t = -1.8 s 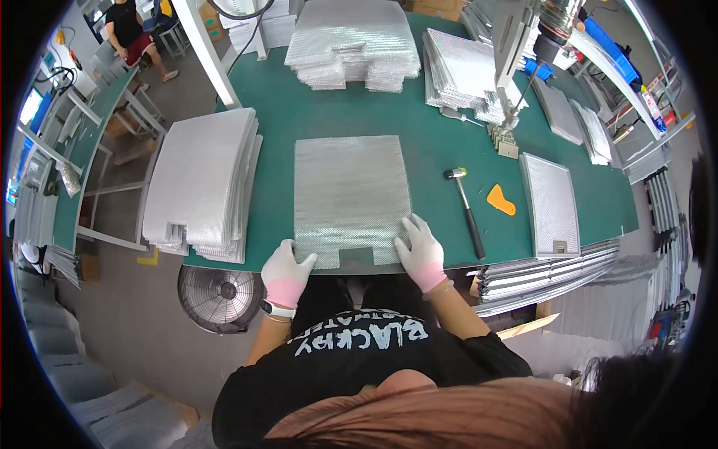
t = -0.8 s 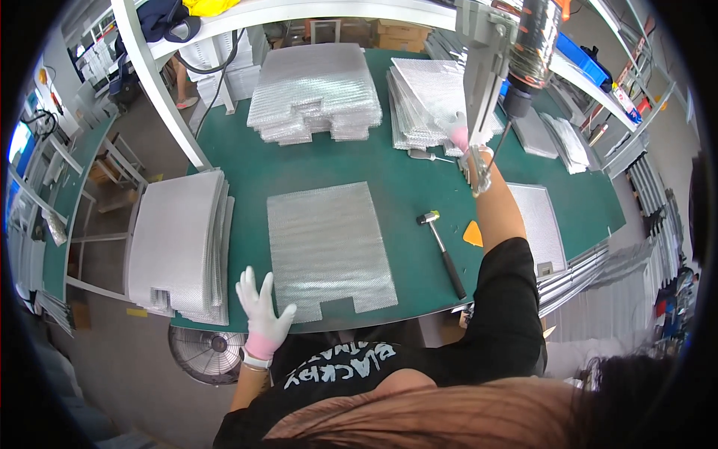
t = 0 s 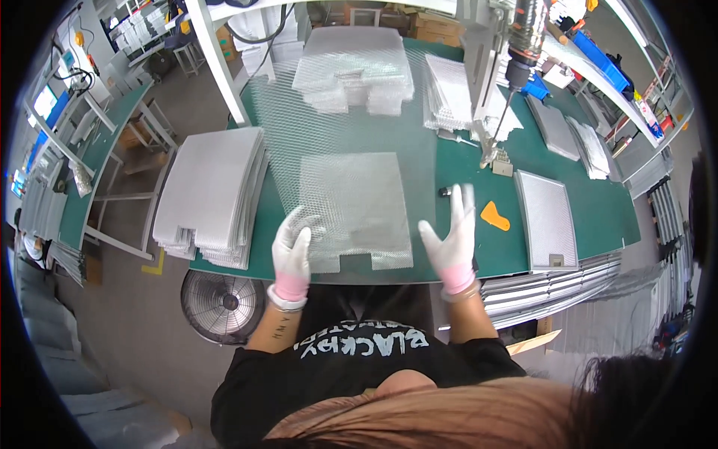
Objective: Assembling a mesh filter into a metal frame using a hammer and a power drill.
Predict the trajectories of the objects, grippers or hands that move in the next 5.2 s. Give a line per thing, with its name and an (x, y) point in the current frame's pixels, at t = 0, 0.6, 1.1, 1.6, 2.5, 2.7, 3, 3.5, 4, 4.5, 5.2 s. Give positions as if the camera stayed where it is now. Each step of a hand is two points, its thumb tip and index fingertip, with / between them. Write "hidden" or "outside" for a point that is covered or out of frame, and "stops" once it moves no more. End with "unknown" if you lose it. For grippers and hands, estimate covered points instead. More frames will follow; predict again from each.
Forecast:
notched metal mesh filter panel: (353, 210) (353, 211) (353, 210) (357, 229) (356, 231) (356, 232) (357, 233) (353, 232) stops
thin metal mesh sheet: (342, 163) (353, 208) (353, 208) hidden hidden hidden hidden hidden hidden hidden hidden
gray plastic latch: hidden hidden hidden (507, 171) (368, 302) (364, 299) (364, 296) (359, 300) (361, 299) (361, 299) (368, 296)
left hand: (312, 230)/(301, 204) (325, 249)/(307, 225) (323, 250)/(305, 221) (328, 281)/(319, 247) (340, 293)/(351, 295) (345, 298)/(355, 297) (344, 296)/(356, 297) (352, 296)/(361, 304) (347, 298)/(359, 302) (348, 298)/(358, 299) (370, 270)/(377, 240)
right hand: (416, 230)/(450, 188) (396, 234)/(412, 202) (394, 234)/(401, 215) (506, 178)/(503, 160) (372, 309)/(363, 304) (372, 301)/(364, 297) (372, 299)/(364, 297) (386, 288)/(377, 294) (384, 288)/(380, 295) (382, 289)/(378, 294) (375, 289)/(364, 301)

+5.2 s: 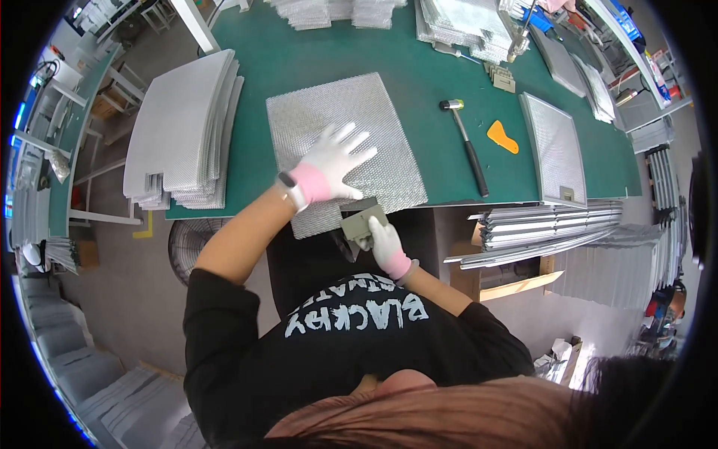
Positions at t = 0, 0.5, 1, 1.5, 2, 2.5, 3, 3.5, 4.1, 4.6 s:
notched metal mesh filter panel: (342, 148) (349, 172) (355, 155) (350, 127) (350, 127) (350, 127) (350, 127) (342, 110) (332, 124) (329, 118)
gray plastic latch: (363, 224) (394, 228) (386, 211) (361, 179) (361, 179) (361, 179) (361, 179) (339, 163) (344, 177) (343, 170)
bendable metal frame strip: hidden hidden hidden (500, 247) (343, 253) (402, 295) (375, 299) (413, 260) (431, 240) (430, 225)
left hand: (364, 194)/(371, 160) (387, 215)/(390, 179) (375, 192)/(385, 162) (389, 264)/(396, 258) (208, 229)/(244, 235) (281, 236)/(302, 249) (360, 235)/(352, 217) (389, 148)/(403, 145) (394, 158)/(408, 152) (272, 166)/(272, 148)
right hand: (372, 218)/(360, 232) (400, 216)/(391, 219) (379, 214)/(368, 220) (422, 248)/(426, 245) (488, 240)/(472, 232) (493, 114)/(478, 116) (415, 153)/(413, 152) (414, 198)/(413, 170) (402, 146)/(403, 133) (399, 146)/(401, 149)

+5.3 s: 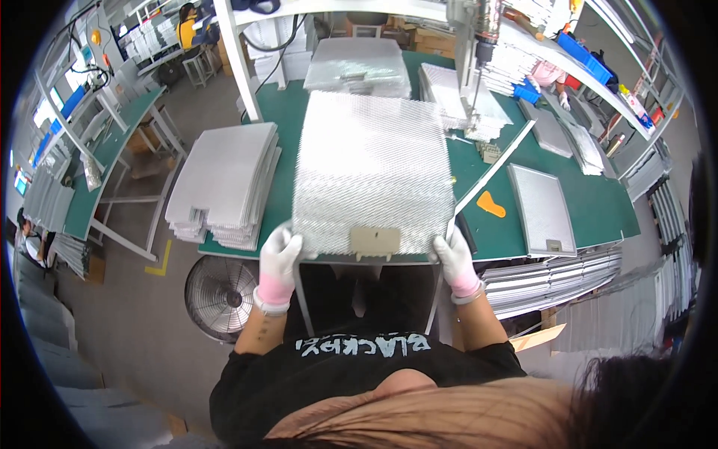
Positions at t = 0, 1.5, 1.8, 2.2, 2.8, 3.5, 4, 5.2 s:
notched metal mesh filter panel: (372, 176) (367, 156) (364, 172) (361, 185) (375, 270) (373, 242) (371, 200) (373, 290)
gray plastic latch: (375, 240) (363, 207) (362, 214) (361, 220) (359, 209) (364, 191) hidden (358, 223)
bendable metal frame strip: (438, 269) (366, 227) (364, 228) (362, 230) (361, 218) (379, 211) (371, 196) (360, 228)
left hand: (299, 237)/(295, 222) (295, 170)/(295, 146) (292, 188)/(290, 168) (296, 191)/(297, 168) (293, 302)/(334, 292) (336, 219)/(365, 225) (304, 222)/(298, 223) (314, 258)/(327, 243)
right hand: (436, 235)/(431, 228) (436, 164)/(436, 148) (433, 178)/(433, 167) (431, 180)/(427, 169) (464, 299)/(461, 287) (463, 267)/(460, 254) (452, 190)/(448, 193) (461, 306)/(458, 295)

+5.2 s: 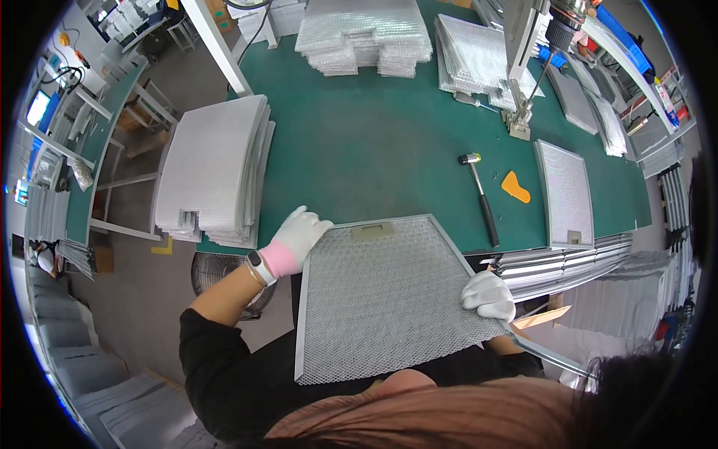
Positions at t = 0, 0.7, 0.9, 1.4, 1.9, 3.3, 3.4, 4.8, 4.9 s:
notched metal mesh filter panel: (387, 301) (377, 166) (377, 156) (372, 172) (375, 177) (362, 182) (361, 181) (318, 144) (296, 144)
gray plastic latch: (371, 231) (373, 219) (372, 214) (374, 220) (375, 223) (356, 240) (356, 239) hidden hidden
bendable metal frame strip: (372, 222) (376, 220) (372, 220) (374, 224) (375, 226) (362, 182) (361, 181) (341, 99) (334, 98)
left hand: (321, 250)/(335, 231) (290, 151)/(283, 140) (291, 137)/(283, 134) (278, 154)/(271, 156) (277, 168)/(274, 157) (299, 138)/(255, 125) (287, 138)/(258, 124) (245, 135)/(223, 115) (235, 129)/(212, 107)
right hand: (479, 323)/(477, 311) (401, 206)/(467, 179) (394, 203)/(450, 172) (480, 150)/(475, 143) (486, 149)/(526, 121) (415, 149)/(359, 123) (414, 148)/(358, 122) (437, 353)/(439, 344) (443, 349)/(446, 340)

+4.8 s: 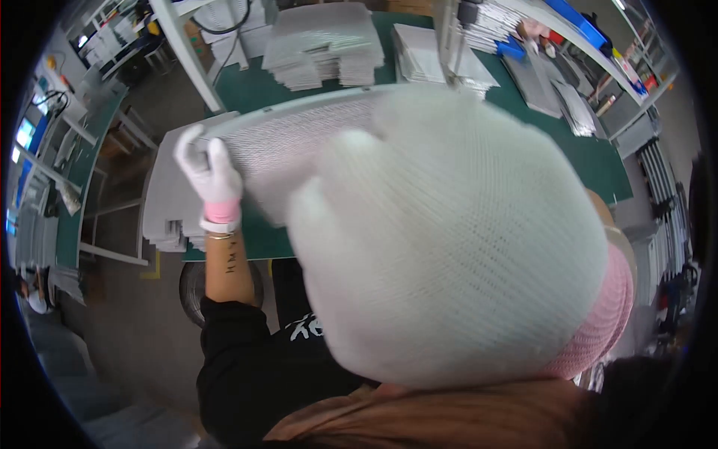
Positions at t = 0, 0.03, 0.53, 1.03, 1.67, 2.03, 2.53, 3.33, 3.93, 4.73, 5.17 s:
notched metal mesh filter panel: (280, 146) (262, 146) (269, 168) (292, 162) (301, 160) (297, 165) (300, 160) (294, 155) (287, 165) (310, 210) (338, 249)
gray plastic latch: hidden hidden hidden (242, 167) (243, 163) (241, 168) (239, 163) (244, 155) (249, 153) (292, 204) (312, 226)
bendable metal frame strip: (297, 106) (291, 105) (270, 151) (294, 137) (303, 129) (298, 140) (300, 129) (292, 121) (246, 162) (310, 210) (338, 249)
black-handled hammer: (445, 187) (445, 187) (445, 187) (470, 195) (509, 151) (438, 189) stops
orange power drill with gray screw feeder: (460, 17) (460, 17) (460, 17) (460, 17) (460, 17) (460, 17) (432, 1) (391, 30) (378, 30) (525, 40) (428, 64)
left hand: (219, 142)/(200, 126) (210, 137)/(191, 119) (386, 174)/(415, 171) (396, 166)/(380, 151) (409, 150)/(386, 151) (411, 165)/(388, 160) (407, 150)/(392, 157) (412, 147)/(410, 141) (416, 147)/(404, 145) (335, 284)/(323, 281) (318, 240)/(302, 224)
right hand: (379, 288)/(376, 274) (385, 285)/(383, 271) (449, 185)/(458, 176) (499, 228)/(486, 194) (503, 199)/(509, 154) (461, 181)/(461, 156) outside outside/(383, 11) outside outside outside

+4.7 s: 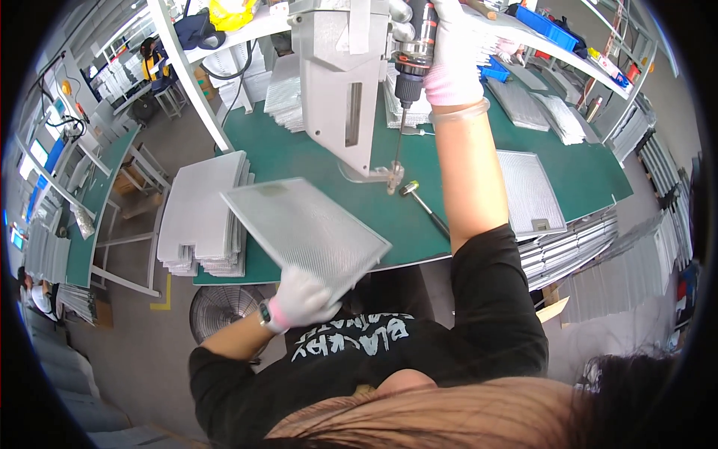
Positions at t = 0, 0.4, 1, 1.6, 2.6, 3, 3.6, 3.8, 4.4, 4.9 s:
notched metal mesh filter panel: (309, 233) (335, 268) (345, 268) (345, 266) (360, 275) (367, 278) (371, 276) (376, 278) (357, 271) (317, 212)
gray plastic latch: (291, 226) (310, 247) (341, 237) (346, 238) (354, 257) (360, 268) (365, 268) (370, 271) (354, 254) (323, 152)
bendable metal frame strip: (309, 233) (335, 268) (345, 268) (345, 266) (360, 275) (367, 278) (371, 276) (376, 278) (357, 271) (317, 212)
orange power drill with gray screw feeder: (387, 62) (374, 93) (362, 151) (378, 134) (369, 133) (351, 154) (335, 173) (333, 178) (367, 122) (458, 31)
left hand: (333, 301)/(322, 298) (316, 260)/(301, 245) (315, 211)/(324, 188) (327, 199)/(344, 180) (352, 255)/(341, 253) (353, 268)/(343, 263) (362, 265)/(357, 253) (364, 267)/(359, 253) (350, 252)/(340, 248) (317, 147)/(305, 149)
right hand: outside (419, 13)/(382, 17) (377, 135)/(362, 115) (413, 105)/(385, 86) (409, 82)/(378, 64) (381, 115)/(353, 95) (349, 157)/(327, 140) (346, 163)/(316, 157) (413, 77)/(376, 73) (451, 21)/outside

